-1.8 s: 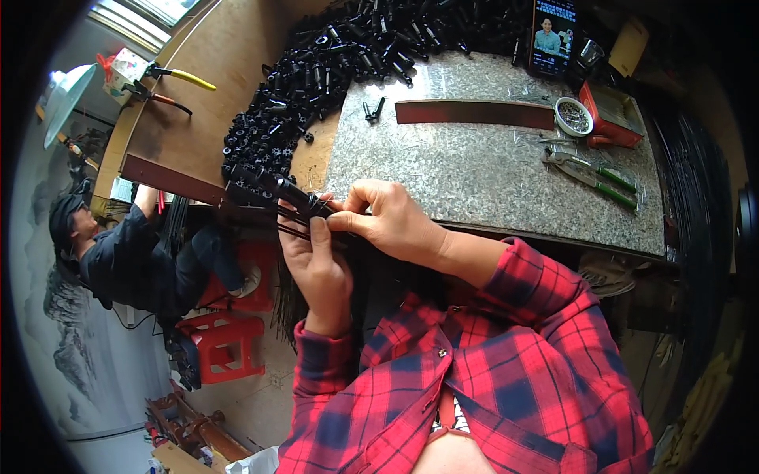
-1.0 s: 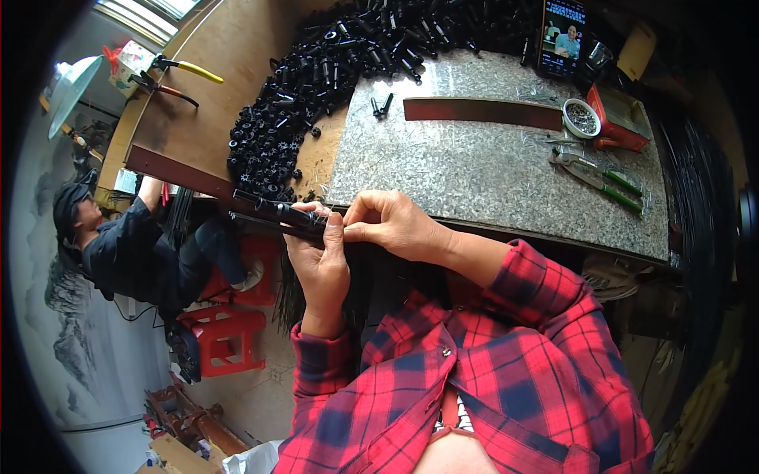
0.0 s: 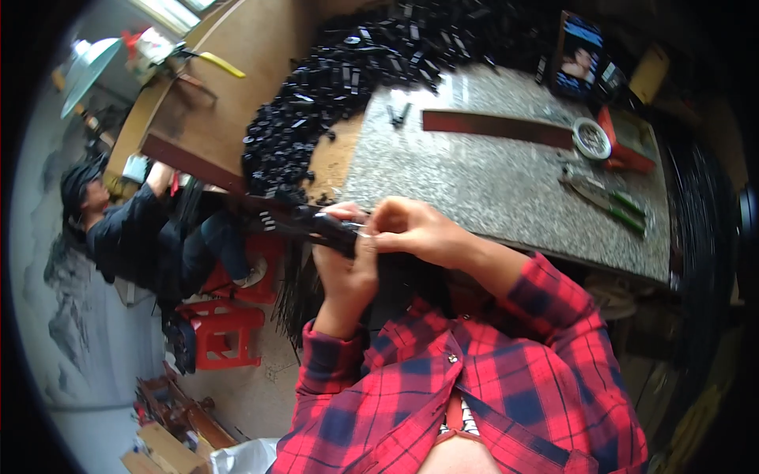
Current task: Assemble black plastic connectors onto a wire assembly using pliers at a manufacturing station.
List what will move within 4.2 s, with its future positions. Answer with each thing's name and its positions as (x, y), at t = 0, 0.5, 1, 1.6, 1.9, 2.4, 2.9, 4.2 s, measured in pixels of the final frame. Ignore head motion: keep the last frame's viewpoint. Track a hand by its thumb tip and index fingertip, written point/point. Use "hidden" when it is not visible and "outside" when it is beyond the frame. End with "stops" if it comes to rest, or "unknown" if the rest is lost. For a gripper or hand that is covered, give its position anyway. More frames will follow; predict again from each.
bundle of black wire ribs with plastic runner: (328, 231) (355, 200) (346, 221) (386, 223) (392, 220) (411, 228) (411, 232) (407, 233)
green-handled pliers: (602, 199) (602, 199) (594, 192) (586, 187) (524, 218) (518, 222) (493, 256) (486, 272)
left hand: (374, 226)/(357, 213) (403, 205)/(388, 181) (401, 214)/(394, 216) (430, 227)/(418, 225) (454, 268)/(425, 196) (469, 271)/(428, 198) (451, 278)/(449, 225) (447, 286)/(446, 239)
right hand: (378, 243)/(378, 229) (591, 213)/(597, 199) (604, 210)/(617, 203) (598, 225)/(606, 224) (558, 237)/(581, 231) (547, 225)/(563, 199) (529, 282)/(542, 262) (522, 285)/(525, 291)

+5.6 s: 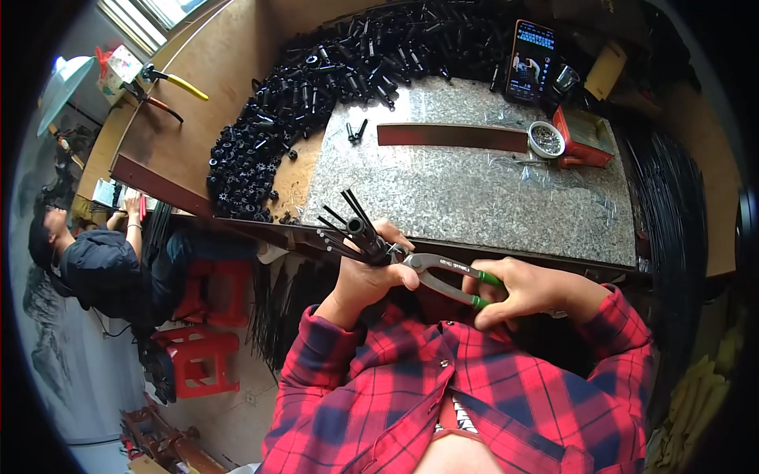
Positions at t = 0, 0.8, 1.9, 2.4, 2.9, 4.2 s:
bundle of black wire ribs with plastic runner: (365, 241) (378, 233) (365, 232) (354, 236) (383, 238) (327, 217)
green-handled pliers: (451, 277) (462, 251) (451, 253) (449, 256) (463, 249) (480, 197)
left hand: (424, 289)/(407, 249) (437, 277)/(406, 223) (412, 277)/(389, 215) (400, 286)/(383, 221) (432, 277)/(399, 231) (348, 249)/(366, 220)
right hand: (477, 316)/(476, 295) (496, 275)/(484, 236) (474, 283)/(467, 264) (481, 276)/(473, 233) (522, 245)/(497, 205) (507, 227)/(540, 220)

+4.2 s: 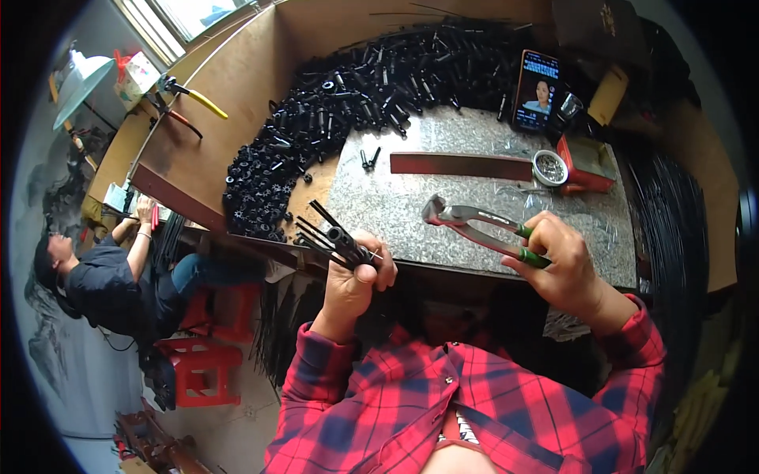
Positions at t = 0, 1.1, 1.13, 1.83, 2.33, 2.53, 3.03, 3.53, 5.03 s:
bundle of black wire ribs with plastic runner: (344, 246) (380, 261) (381, 260) (380, 265) (395, 287) (389, 265) (401, 254) (403, 266) (362, 268)
green-handled pliers: (486, 230) (474, 255) (474, 256) (471, 280) (471, 318) (474, 279) (484, 279) (479, 290) (553, 158)
left hand: (363, 277)/(380, 250) (431, 290)/(402, 241) (431, 289)/(405, 241) (423, 303)/(409, 252) (435, 323)/(433, 285) (432, 294)/(424, 261) (437, 295)/(433, 259) (440, 300)/(434, 269) (413, 291)/(393, 247)
right hand: (510, 257)/(541, 251) (511, 252)/(527, 243) (512, 252)/(528, 243) (509, 301)/(532, 285) (503, 363)/(492, 330) (500, 309)/(509, 269) (507, 308)/(516, 266) (507, 310)/(499, 270) (562, 184)/(566, 183)

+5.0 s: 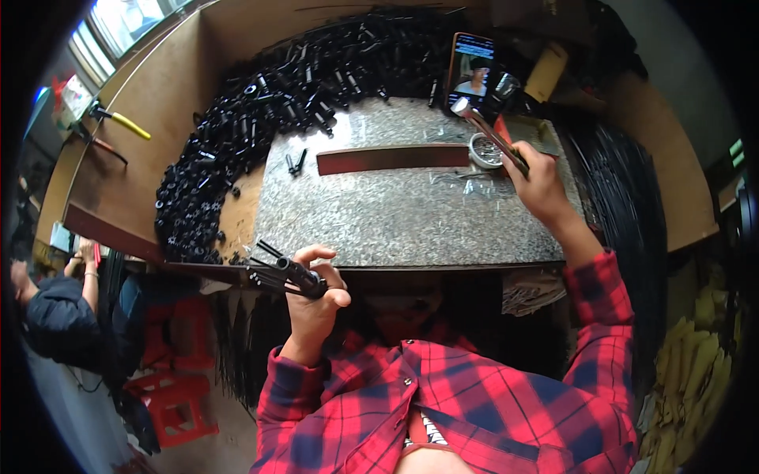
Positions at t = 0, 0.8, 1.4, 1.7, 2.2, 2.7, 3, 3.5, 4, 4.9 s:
bundle of black wire ribs with plastic runner: (299, 277) (329, 276) (331, 273) (340, 271) (328, 276) (327, 276) (323, 271) (296, 275) (261, 282) (296, 276)
green-handled pliers: (492, 135) (463, 146) (465, 132) (411, 201) (374, 259) (370, 263) (360, 291) (340, 282) (370, 274) (381, 275)
left hand: (356, 295)/(328, 250) (379, 292)/(354, 252) (381, 288)/(356, 248) (389, 286)/(363, 243) (369, 300)/(345, 243) (366, 301)/(347, 244) (370, 285)/(346, 243) (360, 308)/(338, 245) (303, 311)/(307, 255) (359, 289)/(340, 262)
right hand: (504, 162)/(508, 160) (490, 157)/(490, 146) (492, 147)/(494, 139) (411, 222)/(414, 221) (355, 283)/(353, 272) (352, 286)/(353, 274) (352, 291)/(353, 274) (338, 295)/(346, 279) (400, 291)/(370, 250) (424, 273)/(386, 244)

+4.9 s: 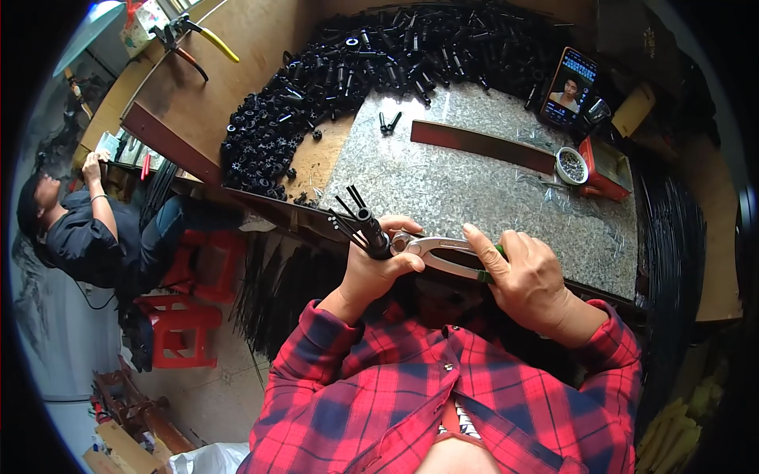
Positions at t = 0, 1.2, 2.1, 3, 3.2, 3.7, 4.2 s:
bundle of black wire ribs with plastic runner: (369, 233) (342, 230) (547, 277) (446, 279) (473, 296) (467, 284) (465, 266)
green-handled pliers: (448, 256) (460, 257) (555, 225) stops
left hand: (428, 263)/(416, 231) (361, 249)/(393, 221) (380, 247)/(459, 264) (435, 218)/(418, 171) (450, 226)/(441, 203) (427, 213)/(426, 190) (364, 126)/(362, 98)
right hand: (493, 265)/(470, 226) (491, 289)/(482, 238) (573, 297)/(563, 273) (427, 319)/(432, 296) (449, 270)/(444, 254) (439, 257)/(455, 249) (445, 208)/(458, 202)

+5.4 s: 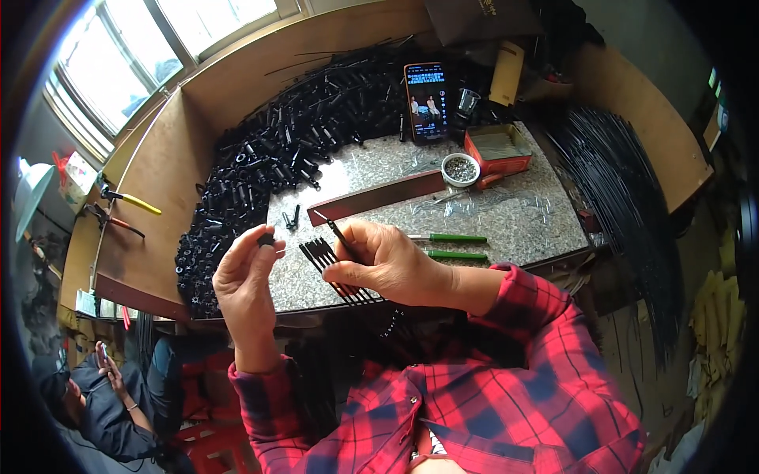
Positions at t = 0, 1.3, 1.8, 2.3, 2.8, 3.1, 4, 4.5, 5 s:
bundle of black wire ribs with plastic runner: (374, 306) (362, 301) (359, 304) (363, 304) (356, 314) (356, 311) (356, 312) (369, 335) (357, 273)
round black plastic notched connector: (266, 239) (290, 239) (284, 243) (299, 246) (297, 250) (297, 247) (299, 255) (311, 298) (318, 260)
left hand: (264, 249)/(257, 227) (296, 256)/(282, 223) (278, 257)/(277, 228) (297, 264)/(289, 232) (295, 266)/(286, 242) (287, 262)/(288, 243) (292, 267)/(292, 238) (301, 311)/(302, 246) (335, 271)/(316, 250)
right hand: (327, 271)/(343, 268) (334, 274)/(328, 262) (327, 272)/(341, 269) (328, 274)/(339, 268) (321, 278)/(333, 280) (322, 276)/(331, 282) (324, 274)/(317, 285) (335, 328)/(332, 321) (337, 294)/(338, 268)

